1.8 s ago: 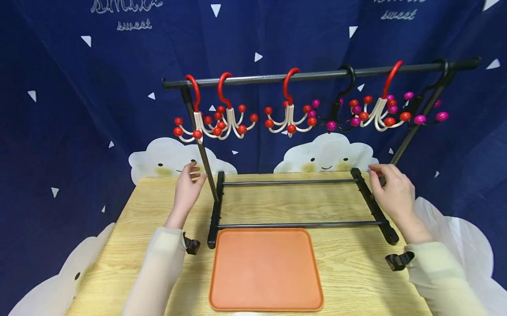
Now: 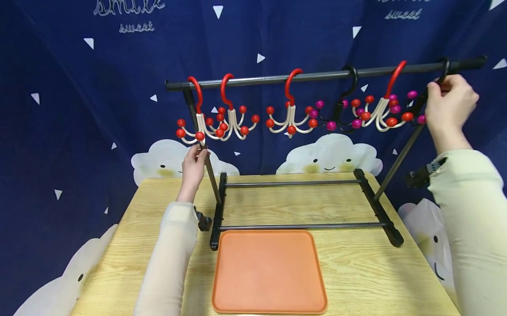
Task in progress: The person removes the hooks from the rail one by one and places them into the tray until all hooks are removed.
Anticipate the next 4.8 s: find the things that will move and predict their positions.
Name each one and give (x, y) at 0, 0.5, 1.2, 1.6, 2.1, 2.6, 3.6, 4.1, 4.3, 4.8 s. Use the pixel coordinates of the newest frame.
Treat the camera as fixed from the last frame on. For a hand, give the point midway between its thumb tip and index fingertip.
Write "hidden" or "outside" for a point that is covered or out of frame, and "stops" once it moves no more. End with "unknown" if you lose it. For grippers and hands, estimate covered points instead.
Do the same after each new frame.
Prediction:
black hook with magenta balls: (418, 104) (421, 99) (415, 101) (422, 103) (422, 125) (402, 156) (324, 207) (289, 222) (275, 228) (255, 240)
right hand: (435, 79) (438, 70) (429, 76) (443, 76) (443, 102) (417, 140) (329, 195) (291, 212) (278, 218) (256, 230)

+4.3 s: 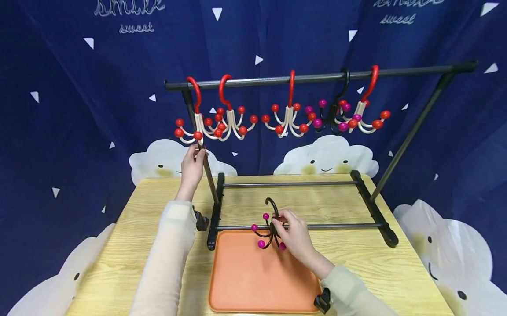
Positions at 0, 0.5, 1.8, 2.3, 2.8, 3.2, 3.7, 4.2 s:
black hook with magenta balls: (273, 227) (253, 239) (233, 243) stops
right hand: (275, 217) (253, 229) (234, 238) (259, 219) (282, 190) (309, 162) (355, 114) (377, 89)

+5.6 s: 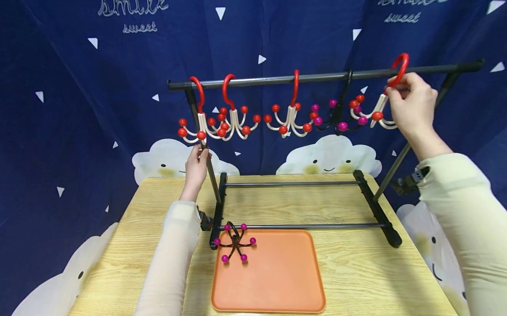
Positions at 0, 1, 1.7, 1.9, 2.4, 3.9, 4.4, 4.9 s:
red and white hook: (381, 104) (391, 123) (365, 157) (351, 169) (323, 195) (272, 235) (261, 240) (258, 245)
right hand: (391, 83) (406, 101) (376, 139) (362, 153) (329, 184) (275, 230) (264, 236) (260, 241)

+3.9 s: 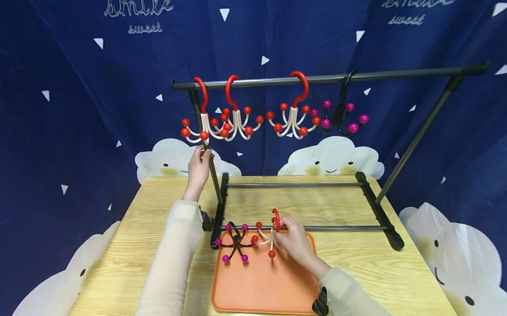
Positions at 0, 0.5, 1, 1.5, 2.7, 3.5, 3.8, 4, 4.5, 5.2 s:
red and white hook: (273, 235) (262, 240) (260, 245) stops
black hook with magenta balls: (340, 113) (340, 113) (340, 113) (340, 113) (340, 113) (340, 113) (340, 113) (341, 112) (349, 107) (353, 125)
right hand: (277, 231) (265, 236) (261, 241) (268, 237) (321, 150) (347, 90) (344, 89) (346, 88) (360, 79) (367, 100)

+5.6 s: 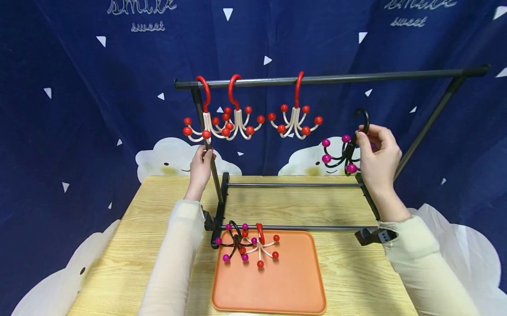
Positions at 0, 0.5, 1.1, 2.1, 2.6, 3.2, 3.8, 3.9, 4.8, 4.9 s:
black hook with magenta balls: (349, 150) (331, 176) (314, 200) (295, 234) (291, 242) stops
right hand: (361, 129) (342, 160) (321, 187) (300, 225) (296, 237) (295, 244) (307, 219) (311, 214) (323, 136) (320, 129)

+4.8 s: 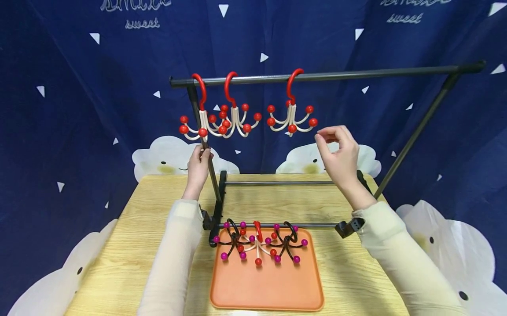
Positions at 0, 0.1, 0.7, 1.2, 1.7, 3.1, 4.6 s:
red and white hook: (292, 113) (292, 113) (292, 113) (291, 115) (295, 114) (293, 141) (253, 233)
right hand: (320, 134) (316, 126) (294, 93) (291, 89) (303, 85) (303, 113) (258, 212)

